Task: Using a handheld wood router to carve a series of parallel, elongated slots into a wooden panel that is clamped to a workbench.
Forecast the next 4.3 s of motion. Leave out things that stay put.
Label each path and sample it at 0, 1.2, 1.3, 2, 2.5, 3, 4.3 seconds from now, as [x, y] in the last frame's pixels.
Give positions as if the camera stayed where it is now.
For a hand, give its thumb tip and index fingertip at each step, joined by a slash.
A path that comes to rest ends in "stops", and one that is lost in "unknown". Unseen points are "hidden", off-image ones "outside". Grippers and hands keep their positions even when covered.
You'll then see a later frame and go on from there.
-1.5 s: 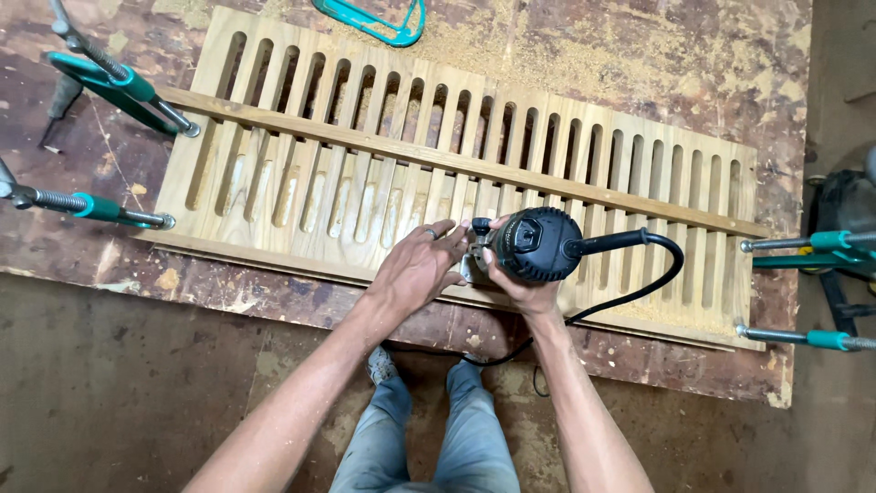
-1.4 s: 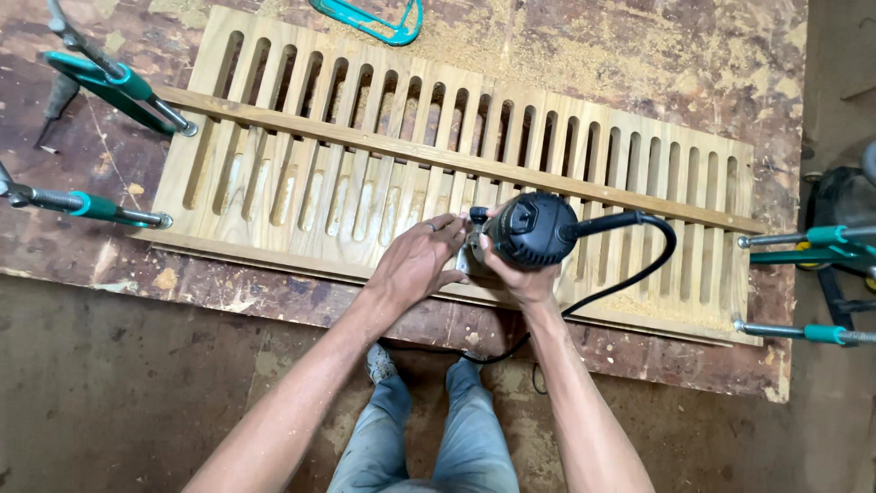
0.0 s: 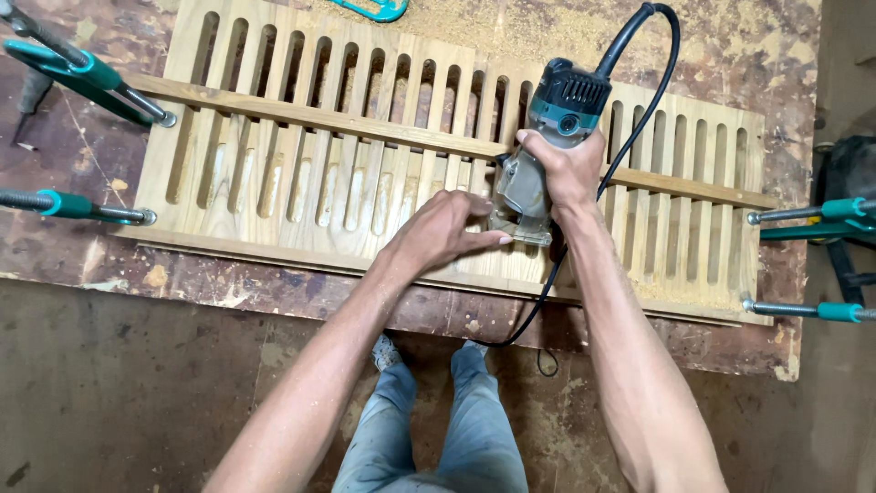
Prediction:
black and teal corded wood router: [550, 144] [552, 206] [551, 207] [557, 192] [559, 169] [566, 168] [547, 238]
left hand: [512, 243]/[494, 219] [495, 256]/[488, 216] [495, 253]/[489, 215] [499, 235]/[493, 197] [496, 219]/[491, 183] [500, 219]/[496, 185] [483, 289]/[480, 241]
right hand: [513, 129]/[542, 120] [505, 203]/[532, 187] [506, 202]/[530, 186] [513, 188]/[536, 169] [509, 163]/[544, 139] [516, 164]/[543, 141] [496, 239]/[525, 215]

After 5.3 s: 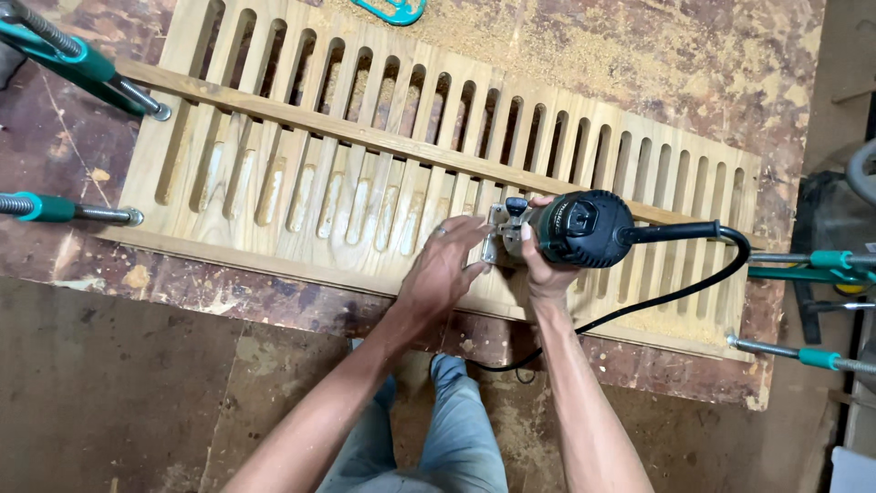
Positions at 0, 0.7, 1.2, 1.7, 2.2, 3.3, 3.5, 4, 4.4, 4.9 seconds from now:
black and teal corded wood router: [565, 231] [570, 206] [575, 211] [568, 238] [560, 271] [556, 214] [553, 196] [562, 199] [554, 243] [562, 207]
left hand: [487, 269]/[493, 230] [492, 245]/[498, 218] [507, 262]/[497, 227] [496, 278]/[489, 246] [494, 306]/[482, 276] [485, 259]/[487, 230] [488, 246]/[489, 220] [496, 248]/[494, 224] [488, 285]/[486, 254] [497, 281]/[483, 254]
right hand: [520, 223]/[555, 203] [525, 199]/[556, 177] [525, 213]/[566, 186] [514, 244]/[560, 214] [502, 274]/[552, 246] [500, 219]/[559, 198] [500, 209]/[556, 186] [521, 206]/[560, 183] [510, 240]/[540, 230] [518, 191]/[553, 184]

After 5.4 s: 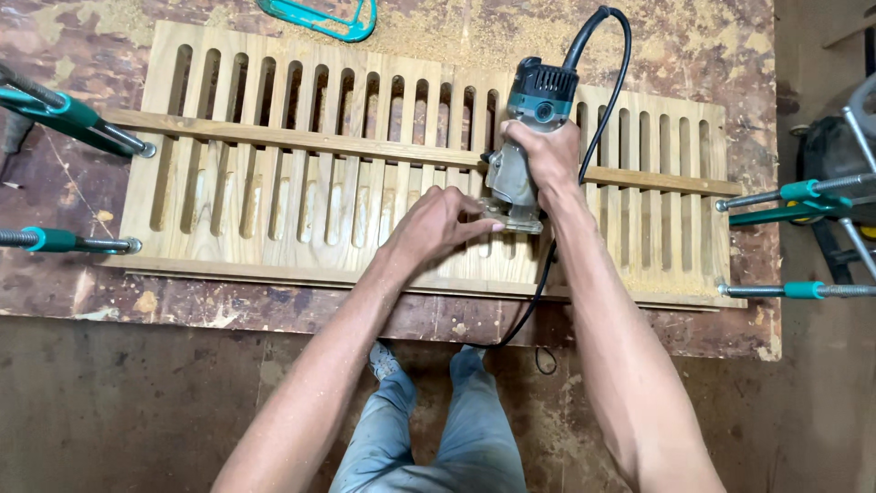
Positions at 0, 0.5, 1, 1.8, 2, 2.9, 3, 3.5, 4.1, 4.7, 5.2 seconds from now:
black and teal corded wood router: [531, 141] [549, 160] [549, 215] [552, 201] [553, 192] [550, 190] [550, 197] [550, 229] [551, 215] [548, 234] [548, 241]
left hand: [499, 235]/[482, 225] [510, 256]/[489, 238] [499, 263]/[490, 233] [499, 242]/[488, 217] [499, 236]/[488, 211] [510, 296]/[488, 215] [503, 296]/[486, 216] [496, 293]/[486, 239] [481, 301]/[471, 284] [474, 283]/[479, 212] [479, 279]/[473, 217]
right hand: [497, 127]/[512, 121] [511, 157]/[532, 153] [506, 216]/[533, 195] [509, 199]/[528, 184] [509, 190]/[531, 172] [502, 201]/[533, 168] [504, 206]/[537, 174] [501, 235]/[533, 206] [504, 221]/[531, 195] [501, 236]/[524, 214] [500, 234]/[525, 213]

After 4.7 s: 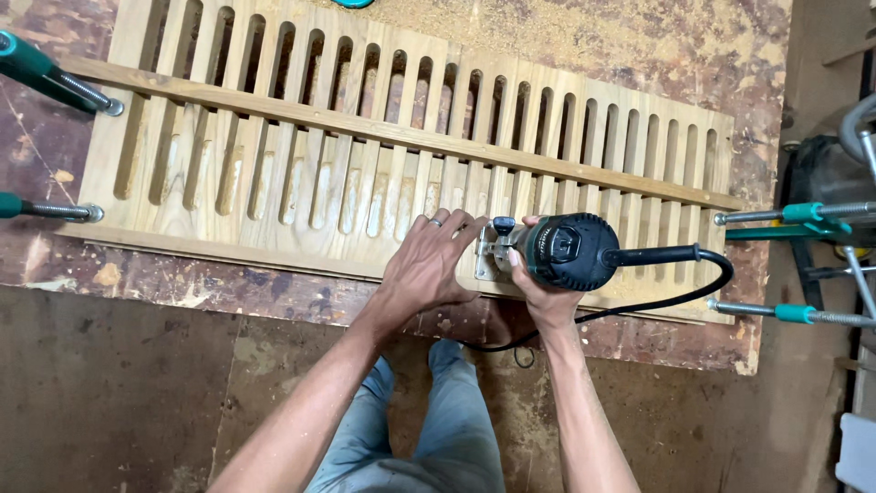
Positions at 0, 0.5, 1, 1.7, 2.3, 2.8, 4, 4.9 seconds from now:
black and teal corded wood router: [556, 253] [555, 260] [559, 212] [559, 181] [559, 198] [553, 238] [551, 189] [567, 201]
left hand: [472, 296]/[484, 221] [477, 291]/[476, 225] [466, 294]/[481, 224] [481, 249]/[487, 224] [480, 250]/[482, 238] [484, 288]/[479, 260] [481, 239]/[485, 210] [512, 234]/[508, 221]
right hand: [506, 251]/[533, 231] [505, 250]/[534, 230] [509, 207]/[546, 186] [503, 184]/[551, 157] [511, 197]/[550, 171] [503, 236]/[531, 218] [506, 185]/[539, 169] [523, 212]/[541, 190]

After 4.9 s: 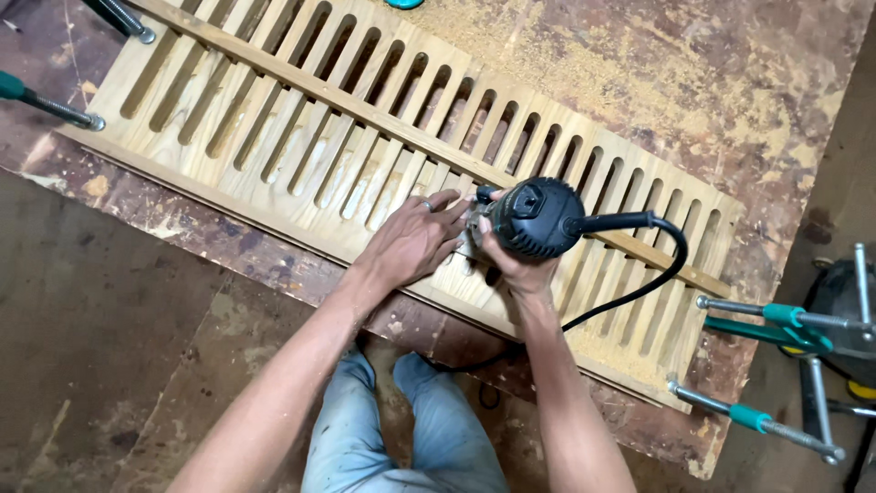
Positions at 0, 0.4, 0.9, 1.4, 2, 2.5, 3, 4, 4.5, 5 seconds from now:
black and teal corded wood router: [523, 222] [505, 252] [507, 254] [521, 198] [534, 178] [543, 208] [540, 247] [546, 237] [553, 224] [556, 223]
left hand: [462, 242]/[465, 230] [448, 269]/[450, 258] [441, 273]/[446, 254] [451, 278]/[438, 251] [471, 273]/[456, 256] [479, 292]/[475, 257] [469, 291]/[472, 251] [474, 264]/[476, 230] [481, 253]/[486, 220] [486, 291]/[488, 225]
right hand: [476, 222]/[498, 204] [461, 247]/[483, 227] [458, 256]/[478, 237] [479, 183]/[500, 172] [498, 166]/[514, 162] [501, 196]/[516, 188] [489, 242]/[505, 229] [500, 230]/[535, 207] [503, 214]/[532, 193] [504, 213]/[537, 195]

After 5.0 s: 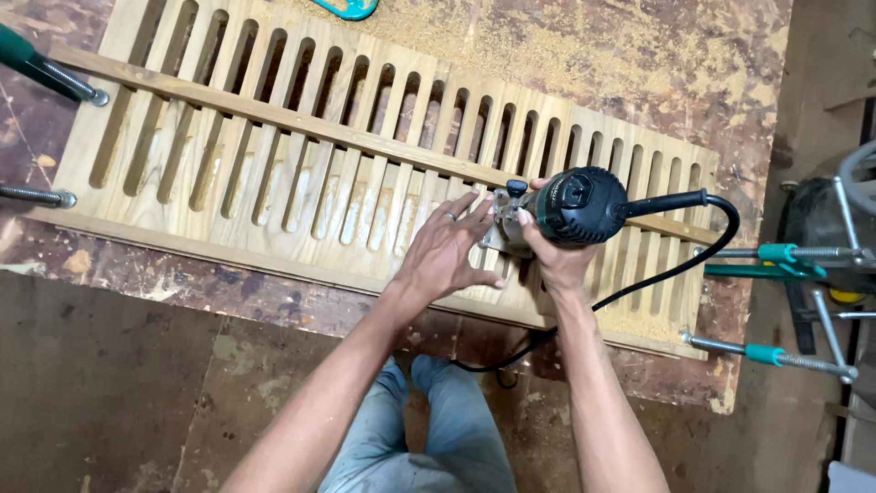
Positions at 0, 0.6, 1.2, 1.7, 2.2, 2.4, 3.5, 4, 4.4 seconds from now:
black and teal corded wood router: [565, 210] [557, 249] [549, 240] [547, 271] [546, 275] [550, 256] [559, 201] [553, 224] [545, 253]
left hand: [507, 286]/[496, 221] [485, 330]/[486, 258] [480, 324]/[481, 244] [482, 321]/[482, 268] [475, 282]/[478, 264] [474, 290]/[481, 251] [468, 248]/[490, 211] [470, 265]/[482, 232] [478, 294]/[475, 254]
right hand: [515, 209]/[545, 187] [508, 250]/[538, 231] [501, 240]/[525, 219] [500, 270]/[522, 254] [498, 269]/[519, 251] [505, 250]/[526, 233] [508, 199]/[555, 168] [500, 224]/[555, 197] [491, 254]/[553, 223]

